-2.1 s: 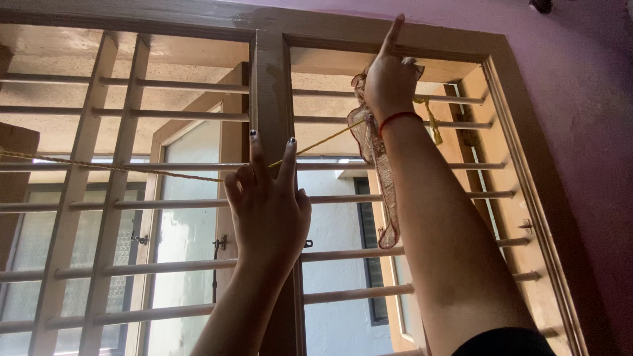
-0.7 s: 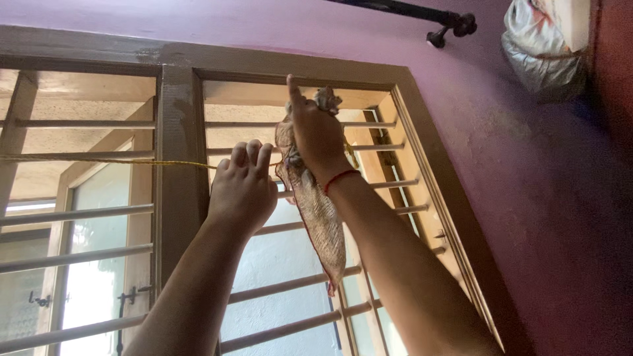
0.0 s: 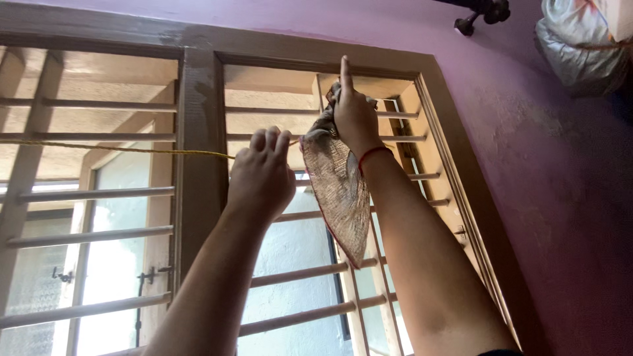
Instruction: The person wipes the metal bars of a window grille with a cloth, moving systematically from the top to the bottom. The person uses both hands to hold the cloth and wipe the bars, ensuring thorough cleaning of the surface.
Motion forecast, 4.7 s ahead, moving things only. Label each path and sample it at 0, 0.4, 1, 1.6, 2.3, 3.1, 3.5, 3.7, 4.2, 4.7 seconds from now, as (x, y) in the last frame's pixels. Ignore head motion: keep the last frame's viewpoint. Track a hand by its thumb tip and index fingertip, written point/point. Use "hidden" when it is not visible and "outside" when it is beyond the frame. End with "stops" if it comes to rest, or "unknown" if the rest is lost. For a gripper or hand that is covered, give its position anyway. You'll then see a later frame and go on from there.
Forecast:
beige cloth with red edging: (332, 173) (372, 161) (419, 182) (411, 184) (390, 202) (419, 212) (431, 235) (447, 236) (397, 233) (417, 232)
yellow rope: (203, 152) (213, 157) (230, 167) (229, 174) stops
left hand: (282, 164)/(281, 132) (292, 165)/(287, 137) (303, 174)/(299, 146) (308, 189)/(307, 158) (308, 188)/(302, 162) (305, 184)/(299, 168) (306, 184)/(298, 169) (306, 188)/(298, 173) (303, 183)/(298, 176) (305, 182)/(298, 170)
right hand: (344, 98)/(353, 57) (400, 126)/(389, 82) (400, 138)/(396, 96) (405, 140)/(406, 124) (368, 157)/(365, 144) (404, 156)/(401, 153) (418, 183)/(426, 171) (421, 177)/(424, 174) (388, 190)/(382, 195) (384, 192)/(387, 190)

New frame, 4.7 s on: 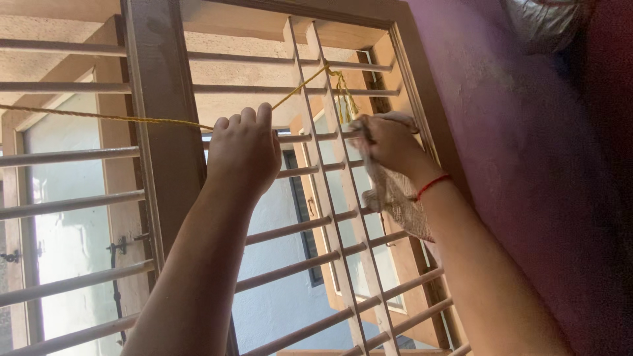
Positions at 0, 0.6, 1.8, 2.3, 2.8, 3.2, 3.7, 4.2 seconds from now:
beige cloth with red edging: (390, 180) (394, 191) (423, 219) (425, 207) (333, 178) (357, 161) (375, 153) (379, 162)
yellow rope: (176, 122) (186, 121) (189, 123) (181, 99) (164, 84) (222, 78) (290, 71) (160, 66)
left hand: (271, 132)/(261, 117) (275, 136)/(262, 114) (280, 138)/(267, 114) (253, 112)/(253, 108) (230, 118)/(238, 66) (240, 118)/(250, 70) (224, 114)/(226, 59) (227, 109)/(221, 60)
right hand: (357, 140)/(359, 137) (394, 141)/(388, 142) (395, 156)/(390, 169) (392, 129)/(394, 119) (319, 108)/(318, 96) (328, 80)/(332, 77) (343, 80)/(345, 59) (352, 77)/(354, 64)

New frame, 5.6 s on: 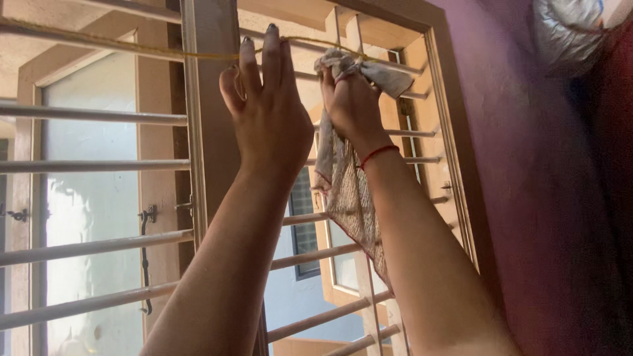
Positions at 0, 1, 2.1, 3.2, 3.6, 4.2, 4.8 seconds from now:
beige cloth with red edging: (344, 163) (346, 192) (316, 149) (259, 13) (259, 79) (262, 66) (252, 196)
yellow rope: (213, 56) (220, 58) (201, 10) outside outside outside outside
left hand: (280, 99)/(276, 39) (283, 106)/(277, 44) (205, 82)/(224, 34) (207, 78)/(194, 12) (208, 64)/(185, 20) (199, 91)/(186, 21) (183, 110)/(188, 52)
right hand: (327, 74)/(329, 88) (332, 117)/(332, 130) (300, 67)/(308, 73) outside (218, 83)/(222, 64) outside (188, 215)/(191, 203)

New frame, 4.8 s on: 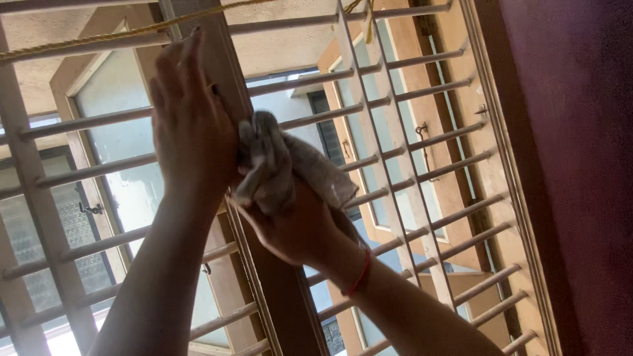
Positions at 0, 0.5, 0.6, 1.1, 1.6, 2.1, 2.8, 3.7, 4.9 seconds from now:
beige cloth with red edging: (287, 168) (281, 89) (283, 110) (320, 189) (282, 71) (304, 191) (362, 164) (403, 195) (442, 219)
left hand: (207, 99)/(195, 42) (208, 110)/(183, 99) (212, 113)/(179, 99) (202, 111)/(180, 96) (196, 116)/(174, 98) (199, 126)/(177, 105) (218, 154)/(197, 106) (309, 246)/(307, 195) (369, 267)/(370, 230)
right hand: (236, 197)/(236, 185) (230, 87)/(258, 129) (233, 111)/(250, 141) (276, 87)/(259, 75) (300, 91)/(305, 93) (264, 97)/(266, 103) (319, 104)/(323, 102) (389, 154)/(389, 151) (444, 136)/(430, 143)

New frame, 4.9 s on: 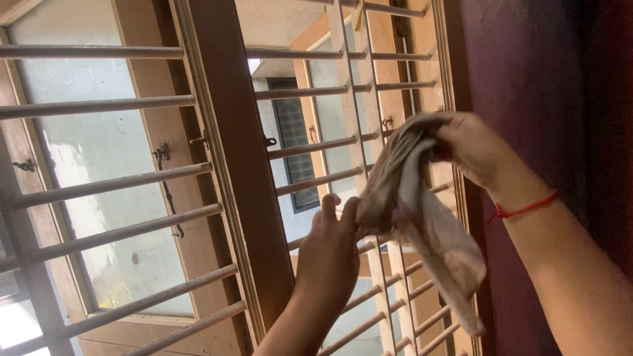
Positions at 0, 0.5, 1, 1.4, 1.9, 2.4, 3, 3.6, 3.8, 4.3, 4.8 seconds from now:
beige cloth with red edging: (415, 198) (375, 89) (358, 18) (375, 126) (367, 93) (368, 82) (307, 88) (302, 82) (320, 68) (372, 115) (397, 107)
left hand: (349, 238)/(352, 204) (351, 236)/(336, 210) (348, 246)/(327, 216) (348, 256)/(331, 226) (350, 252)/(330, 235) (351, 256)/(333, 233) (347, 254)/(333, 225) (353, 242)/(332, 237) (354, 241)/(333, 233) (362, 213)/(351, 209) (369, 127)/(348, 90)
right hand: (423, 127)/(410, 132) (349, 36)/(319, 24) (351, 27)/(324, 15) (352, 61)/(359, 57) (365, 6)/(370, 2) (328, 1)/outside (275, 8)/outside (267, 1)/outside (320, 0)/outside (386, 43)/(375, 36) (389, 46)/(375, 31)

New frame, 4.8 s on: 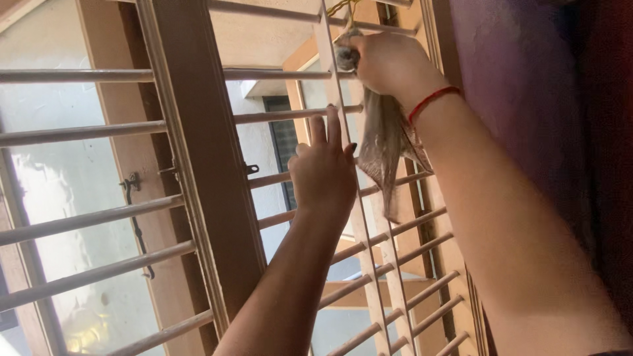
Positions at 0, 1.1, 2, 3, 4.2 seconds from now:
beige cloth with red edging: (382, 129) (396, 123) (407, 110) (386, 135) (416, 77)
left hand: (349, 153)/(325, 114) (358, 167)/(330, 119) (356, 170)/(326, 119) (350, 167)/(327, 121) (362, 168)/(347, 129)
right hand: (369, 65)/(354, 49) (354, 50)/(362, 53) (391, 33)/(371, 11) (372, 57)/(344, 36) (367, 44)/(366, 34)

